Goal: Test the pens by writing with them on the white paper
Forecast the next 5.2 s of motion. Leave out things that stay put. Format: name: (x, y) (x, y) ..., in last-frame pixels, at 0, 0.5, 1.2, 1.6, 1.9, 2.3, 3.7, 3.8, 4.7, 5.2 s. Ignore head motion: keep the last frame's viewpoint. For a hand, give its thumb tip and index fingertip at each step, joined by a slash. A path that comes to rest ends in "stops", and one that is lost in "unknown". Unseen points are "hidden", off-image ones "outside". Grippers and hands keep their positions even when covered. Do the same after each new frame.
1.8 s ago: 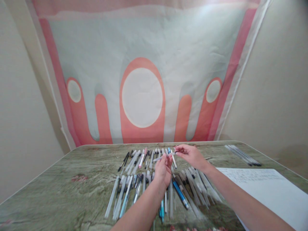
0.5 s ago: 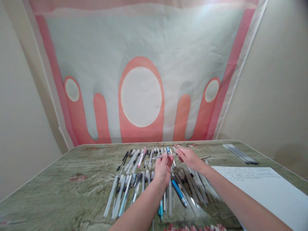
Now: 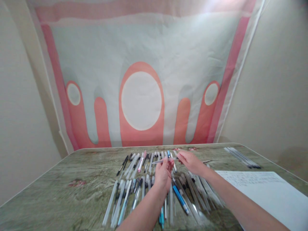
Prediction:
clear pen with black end: (165, 160) (165, 161) (165, 161) (165, 160) (165, 159) (177, 155) (268, 179) (269, 179) (271, 178) (272, 178)
left hand: (167, 158)/(167, 159) (167, 158)/(168, 160) (168, 158)/(169, 159) (167, 158)/(168, 159) (168, 157)/(169, 157) (173, 157)/(175, 157) outside outside stops
right hand: (178, 155)/(181, 163) (178, 155)/(182, 164) (178, 156)/(183, 166) (178, 157)/(182, 162) (178, 154)/(182, 164) (178, 163)/(175, 152) (258, 177)/(261, 182) stops

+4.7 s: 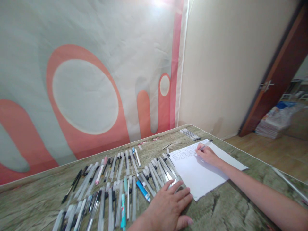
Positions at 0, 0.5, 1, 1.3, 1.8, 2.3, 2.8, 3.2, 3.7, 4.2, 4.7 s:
clear pen with black end: (203, 148) (203, 148) (179, 147) (143, 151) (143, 150) (145, 152) (142, 153) (152, 153) (160, 186) (163, 195) (164, 196)
left hand: (194, 225)/(196, 197) (194, 227)/(196, 198) (185, 213)/(180, 190) (174, 199)/(168, 188) (169, 190)/(162, 187) (159, 179)/(155, 181) (159, 180)/(155, 181) (145, 164)/(148, 165) (145, 183)/(149, 184) (145, 189)/(149, 190) (145, 190)/(149, 192)
right hand: (197, 151)/(199, 153) (196, 149)/(199, 152) (170, 148)/(169, 149) (141, 152)/(138, 148) (139, 150)/(136, 148) (142, 152)/(138, 150) (140, 152)/(137, 152) (143, 154)/(141, 151) (151, 182)/(147, 180) (151, 188)/(149, 186) (152, 189)/(150, 186)

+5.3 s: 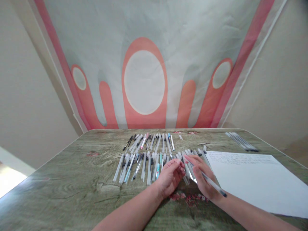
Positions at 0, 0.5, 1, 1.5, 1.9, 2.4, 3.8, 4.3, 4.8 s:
clear pen with black end: (208, 179) (205, 177) (205, 177) (205, 178) (206, 163) (179, 137) (206, 173) (198, 173) (175, 162)
translucent pen cap: (181, 137) (181, 137) (181, 137) (181, 137) (181, 137) (179, 135) (175, 156) (177, 157) (167, 154)
left hand: (180, 161)/(181, 164) (179, 160)/(180, 163) (179, 160)/(180, 163) (180, 162)/(179, 164) (174, 156)/(179, 159) (171, 155)/(178, 161) (172, 154)/(173, 154) (179, 159)/(177, 153) (170, 152)/(166, 148)
right hand: (194, 168)/(185, 159) (190, 168)/(189, 167) (190, 168)/(189, 168) (190, 169)/(189, 168) (191, 153)/(187, 150) (180, 137)/(177, 134) (191, 165)/(186, 164) (186, 166)/(183, 165) (184, 172)/(179, 172)

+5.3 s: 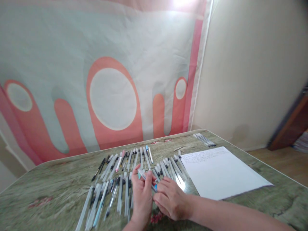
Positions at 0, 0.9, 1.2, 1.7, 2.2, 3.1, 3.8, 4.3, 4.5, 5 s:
clear pen with black end: (148, 182) (145, 176) (156, 162) (199, 136) (198, 138) (198, 138) hidden hidden hidden hidden
translucent pen cap: (141, 173) (137, 171) (146, 162) hidden hidden hidden hidden hidden hidden hidden
white sheet of paper: (219, 171) (219, 171) (219, 171) (219, 171) (219, 171) (219, 171) (219, 171) (229, 177) (233, 180) (238, 182)
left hand: (149, 173)/(141, 166) (139, 170)/(136, 164) (150, 172)/(139, 162) (168, 193)/(173, 181) (170, 194)/(176, 187) (172, 196)/(179, 193) (171, 198)/(179, 193) (172, 199)/(180, 195) (171, 200)/(180, 196) (172, 184)/(178, 180)
right hand: (157, 203)/(158, 202) (154, 190)/(152, 190) (167, 162)/(165, 162) (203, 140)/(204, 141) (202, 142)/(204, 144) (204, 143)/(205, 144) (193, 146)/(194, 147) (194, 152)/(195, 154) (194, 153)/(195, 155) (186, 160)/(184, 160)

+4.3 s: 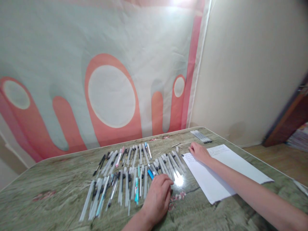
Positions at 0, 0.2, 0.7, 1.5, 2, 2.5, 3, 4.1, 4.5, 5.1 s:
white sheet of paper: (222, 170) (226, 172) (228, 173) stops
translucent pen barrel: (181, 160) (181, 160) (181, 160) (184, 162) (182, 161) (176, 175) (149, 157) (147, 164) (169, 169) (162, 165)
thin black ink refill: hidden hidden hidden hidden hidden hidden (172, 180) (170, 168) (175, 168) hidden
left hand: (169, 190)/(176, 186) (169, 191)/(176, 187) (169, 177)/(175, 173) (169, 183)/(176, 177) (170, 186)/(177, 180) (171, 171)/(171, 168) (140, 156)/(142, 157) (144, 160)/(146, 161) (161, 168)/(163, 169) (155, 165)/(158, 166)
right hand: (191, 148)/(192, 150) (191, 149)/(192, 151) (183, 155)/(181, 155) (180, 159)/(183, 161) (182, 160)/(185, 162) (172, 173)/(175, 175) (176, 183)/(176, 184) (176, 169)/(177, 171) (179, 152)/(175, 157) (188, 147)/(187, 147)

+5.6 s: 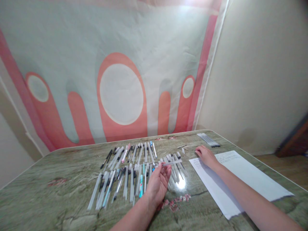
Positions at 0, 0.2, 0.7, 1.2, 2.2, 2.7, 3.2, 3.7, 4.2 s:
small black end plug: (196, 151) (185, 153) (179, 160) (179, 161) (174, 164) (171, 166) (170, 166) (173, 166) hidden
right hand: (197, 151)/(196, 152) (189, 155)/(187, 154) (184, 162)/(182, 161) (184, 163)/(182, 161) (182, 162)/(182, 163) (182, 165)/(179, 164) (181, 166)/(179, 164) (181, 165)/(179, 164) (180, 164)/(181, 168)

